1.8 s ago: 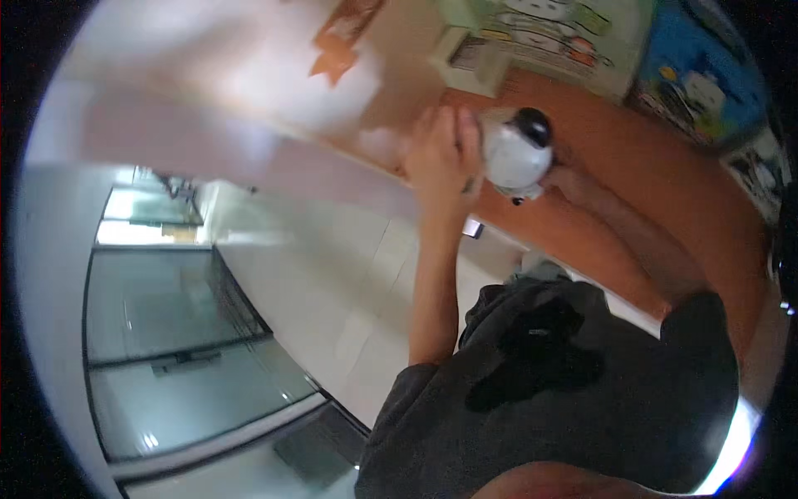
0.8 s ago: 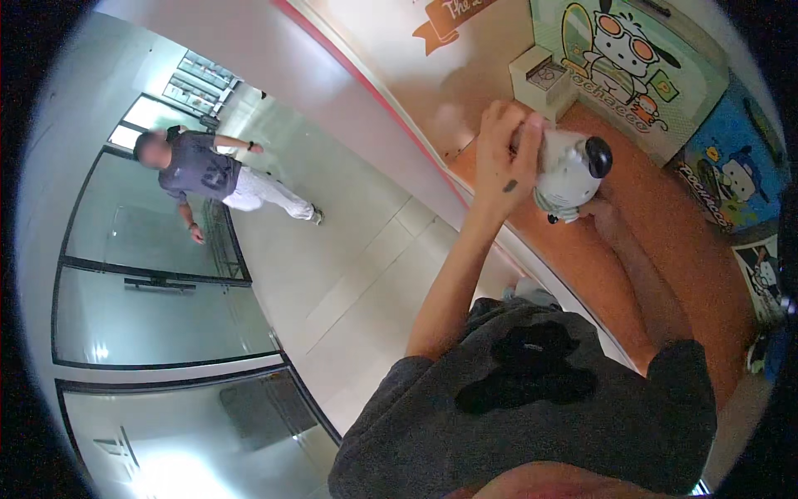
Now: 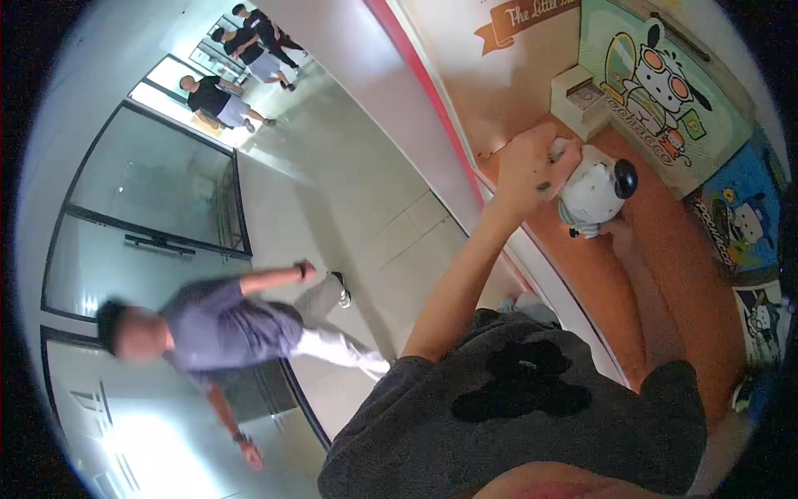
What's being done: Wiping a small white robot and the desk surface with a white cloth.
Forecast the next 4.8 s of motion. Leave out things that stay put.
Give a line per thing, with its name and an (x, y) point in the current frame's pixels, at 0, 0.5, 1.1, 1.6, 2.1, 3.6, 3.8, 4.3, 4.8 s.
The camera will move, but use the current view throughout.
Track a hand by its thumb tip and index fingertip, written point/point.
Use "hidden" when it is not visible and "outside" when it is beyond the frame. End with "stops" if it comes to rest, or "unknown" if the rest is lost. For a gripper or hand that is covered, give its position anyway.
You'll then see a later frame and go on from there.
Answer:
white dog-shaped robot toy with black ears: (594, 191) (589, 192) (585, 191) (588, 185) (597, 182) outside outside (592, 7) (603, 31)
white cleaning cloth: (567, 153) (570, 151) (563, 162) (541, 141) (594, 150) outside outside outside (568, 3)
left hand: (572, 151)/(560, 155) (574, 132)/(565, 134) (559, 138)/(549, 145) (523, 117)/(534, 117) (590, 141)/(588, 138) outside outside outside outside
right hand: (598, 238)/(595, 203) (595, 227)/(595, 192) (596, 226)/(587, 189) (596, 223)/(588, 180) (603, 215)/(595, 174) outside outside (610, 24)/(593, 6) (623, 53)/(608, 27)

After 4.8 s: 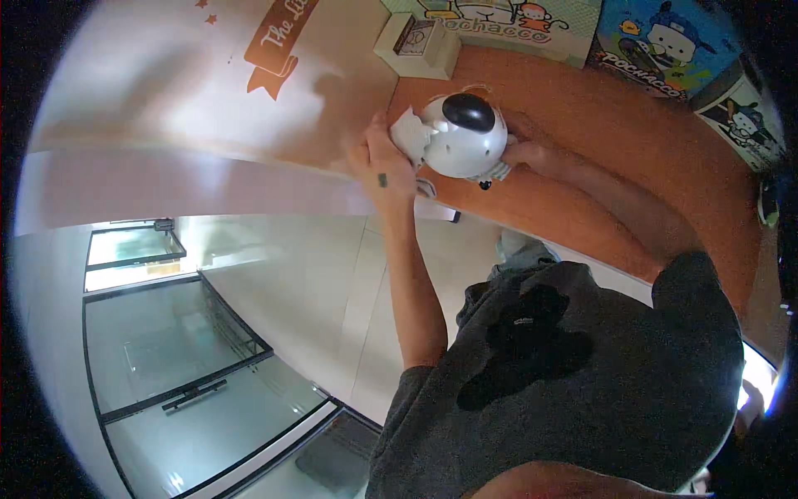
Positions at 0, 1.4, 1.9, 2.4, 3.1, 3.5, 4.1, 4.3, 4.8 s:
white dog-shaped robot toy with black ears: (465, 137) (460, 198) (463, 193) (473, 193) (488, 172) (470, 178) (462, 194) (460, 196) (466, 190)
white cleaning cloth: (410, 138) (411, 202) (383, 207) (441, 206) (431, 190) (375, 195) (415, 207) (403, 205) (387, 207)
left hand: (384, 126)/(391, 124) (385, 183)/(402, 191) (364, 191)/(380, 179) (415, 190)/(416, 194) (395, 178)/(411, 181) (355, 179)/(365, 162) (390, 186)/(404, 196) (385, 188)/(398, 189) (355, 179)/(363, 171)
right hand: (500, 159)/(468, 120) (490, 215)/(463, 176) (487, 215)/(464, 181) (500, 221)/(472, 182) (509, 200)/(494, 162) (509, 192)/(495, 172) (496, 215)/(468, 173) stops

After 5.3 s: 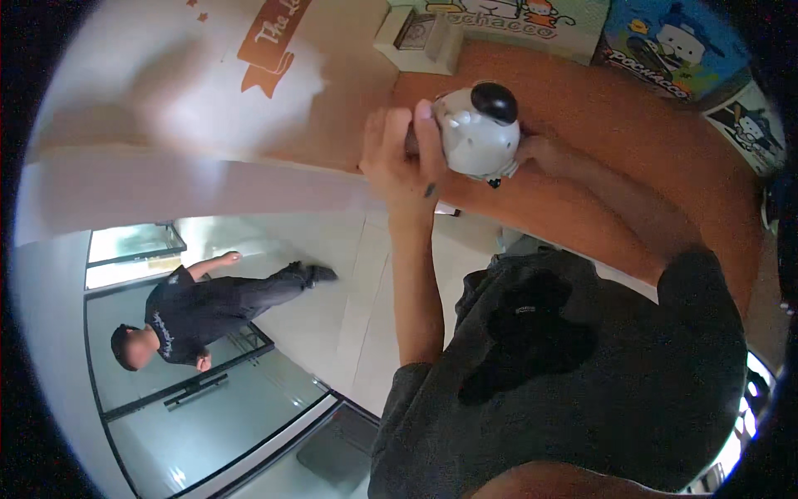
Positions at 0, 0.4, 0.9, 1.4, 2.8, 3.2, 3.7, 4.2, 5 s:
white dog-shaped robot toy with black ears: (480, 135) (438, 108) (417, 66) (423, 66) (423, 74) (413, 78) (405, 61) (382, 57) (388, 57)
white cleaning cloth: (449, 128) (376, 100) (324, 42) (344, 55) (368, 60) (358, 91) (363, 35) (350, 66) (344, 68)
left hand: (417, 114)/(417, 131) (352, 86)/(363, 101) (304, 33)/(309, 47) (326, 51)/(336, 64) (360, 55)/(343, 41) (333, 75)/(330, 71) (338, 34)/(355, 35) (325, 47)/(333, 58) (332, 51)/(335, 51)
right hand: (504, 162)/(475, 118) (466, 127)/(446, 96) (430, 83)/(420, 66) (437, 83)/(424, 62) (446, 95)/(424, 65) (444, 94)/(416, 65) (427, 71)/(404, 48) (410, 62)/(386, 43) (420, 69)/(393, 44)

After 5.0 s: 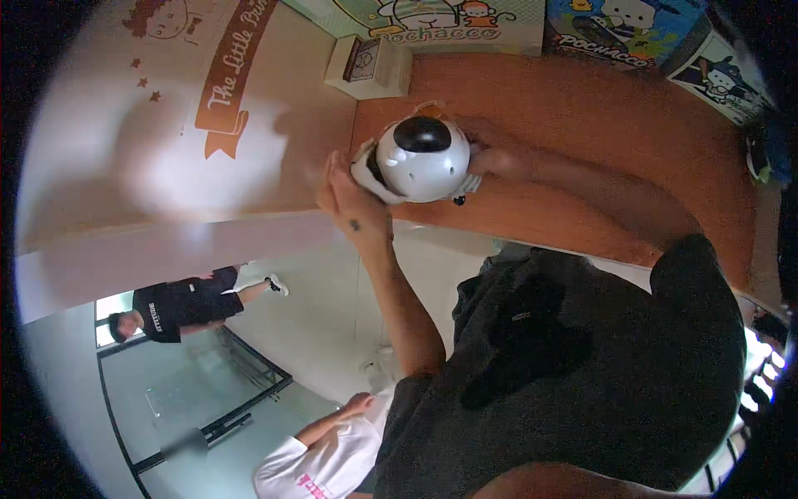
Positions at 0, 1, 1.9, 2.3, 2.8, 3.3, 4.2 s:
white dog-shaped robot toy with black ears: (424, 158) (396, 139) (393, 81) (409, 81) stops
white cleaning cloth: (370, 177) (405, 193) (385, 129) (397, 131) (400, 131) stops
left hand: (353, 158)/(353, 150) (416, 190)/(385, 183) (395, 134)/(388, 130) (413, 137)/(403, 129) (413, 134)/(402, 128) (412, 129)/(407, 123) (407, 130)/(407, 120)
right hand: (467, 174)/(427, 139) (426, 156)/(402, 119) (412, 119)/(412, 75) (425, 122)/(427, 71) (430, 119)/(427, 72) (433, 118)/(430, 73) (437, 118)/(432, 75)

